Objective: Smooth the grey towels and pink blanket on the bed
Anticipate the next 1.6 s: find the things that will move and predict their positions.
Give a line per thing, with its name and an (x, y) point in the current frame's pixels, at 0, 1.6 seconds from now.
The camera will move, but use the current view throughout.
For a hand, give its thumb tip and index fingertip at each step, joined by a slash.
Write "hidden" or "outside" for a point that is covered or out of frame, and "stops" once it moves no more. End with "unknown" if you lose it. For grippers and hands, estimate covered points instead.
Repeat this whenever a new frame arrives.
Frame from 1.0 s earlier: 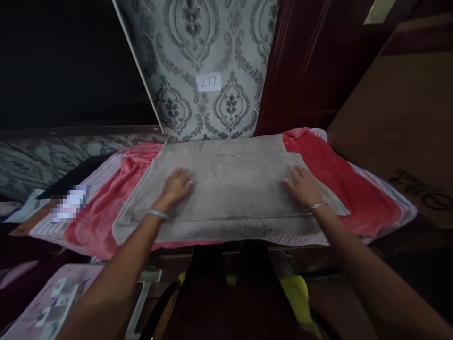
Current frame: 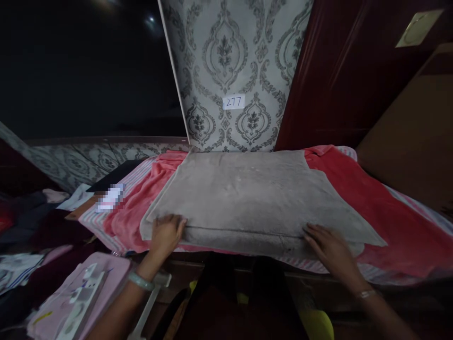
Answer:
left hand: (186, 219)/(184, 212) (189, 196)/(183, 189)
right hand: (305, 234)/(300, 226) (323, 209)/(328, 201)

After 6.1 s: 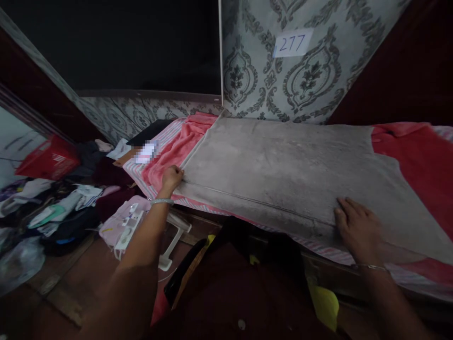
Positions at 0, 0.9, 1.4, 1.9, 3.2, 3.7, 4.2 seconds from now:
grey towel with striped border: (287, 179) (288, 178) (287, 176) (283, 176) (266, 166) (261, 168) (273, 168)
left hand: (180, 172)/(180, 174) (231, 161)/(233, 158) (223, 140)/(224, 135) (227, 134)/(228, 133) (216, 144)/(212, 136) unknown
right hand: (339, 210)/(335, 200) (239, 179)/(235, 169) (226, 187)/(220, 174) (228, 175)/(223, 169) (397, 183)/(405, 178) (378, 203)/(381, 192) (410, 182)/(408, 176)

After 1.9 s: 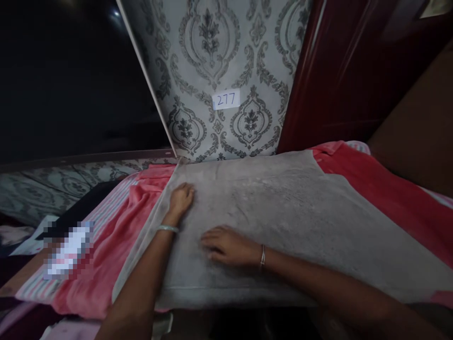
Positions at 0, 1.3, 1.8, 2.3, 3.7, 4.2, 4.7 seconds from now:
grey towel with striped border: (269, 229) (246, 218) (241, 219) (255, 221) (252, 216) (250, 219) (258, 224)
left hand: (193, 190)/(195, 186) (183, 205)/(177, 194) unknown
right hand: (205, 256)/(197, 245) (368, 206)/(368, 196) (369, 235)/(361, 218) (376, 201)/(369, 194) (365, 195)/(368, 196) (340, 235)/(326, 215) (290, 200)/(285, 187)

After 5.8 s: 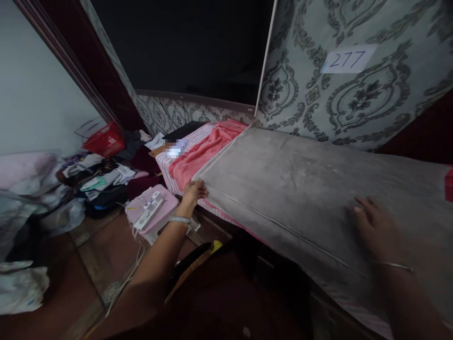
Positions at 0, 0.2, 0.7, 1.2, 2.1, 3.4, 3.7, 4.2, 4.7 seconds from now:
grey towel with striped border: (308, 196) (306, 199) (325, 208) (339, 214) (349, 211) (360, 216) (360, 216) (363, 211) (360, 216)
left hand: (205, 178)/(203, 185) (207, 179)/(202, 185) (213, 164)/(212, 166) (279, 158)/(283, 157) (306, 209)/(322, 198) (261, 183)/(260, 177) (265, 211)/(267, 186) (261, 206)/(269, 185) (261, 194)/(264, 185)
right hand: (354, 209)/(351, 200) (345, 214)/(339, 209) (341, 209)/(334, 204) (339, 208)/(333, 202) (320, 172)/(320, 161) (330, 201)/(340, 186) (328, 202)/(336, 190) (337, 188)/(338, 175) (331, 203)/(331, 192)

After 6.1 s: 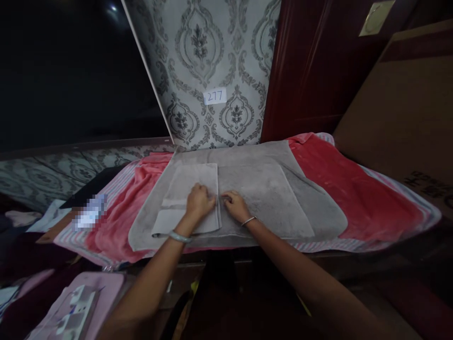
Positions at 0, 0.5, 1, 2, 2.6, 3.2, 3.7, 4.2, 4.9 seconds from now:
grey towel with striped border: (232, 199) (226, 199) (223, 199) (203, 196) (210, 198) (202, 200) stops
left hand: (211, 195)/(205, 192) (215, 205)/(217, 201) (220, 199)/(218, 187) (187, 186)/(197, 181) (201, 192)/(199, 190) (186, 195)/(184, 193) (180, 208)/(182, 198) (205, 204)/(198, 189) (205, 209)/(199, 195)
right hand: (225, 200)/(219, 196) (280, 193)/(276, 185) (281, 193)/(287, 184) (203, 180)/(201, 169) (256, 193)/(253, 191) (256, 194)/(252, 192) (258, 195)/(255, 192) (221, 182)/(218, 170) (211, 183)/(210, 175)

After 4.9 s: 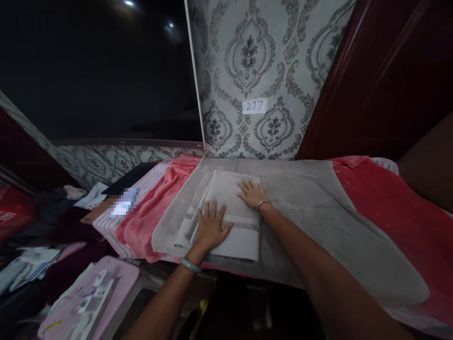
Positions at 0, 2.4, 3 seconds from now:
grey towel with striped border: (228, 214) (254, 222) (273, 197)
right hand: (238, 195)/(237, 186) (292, 214)/(279, 212) (333, 192)/(315, 184)

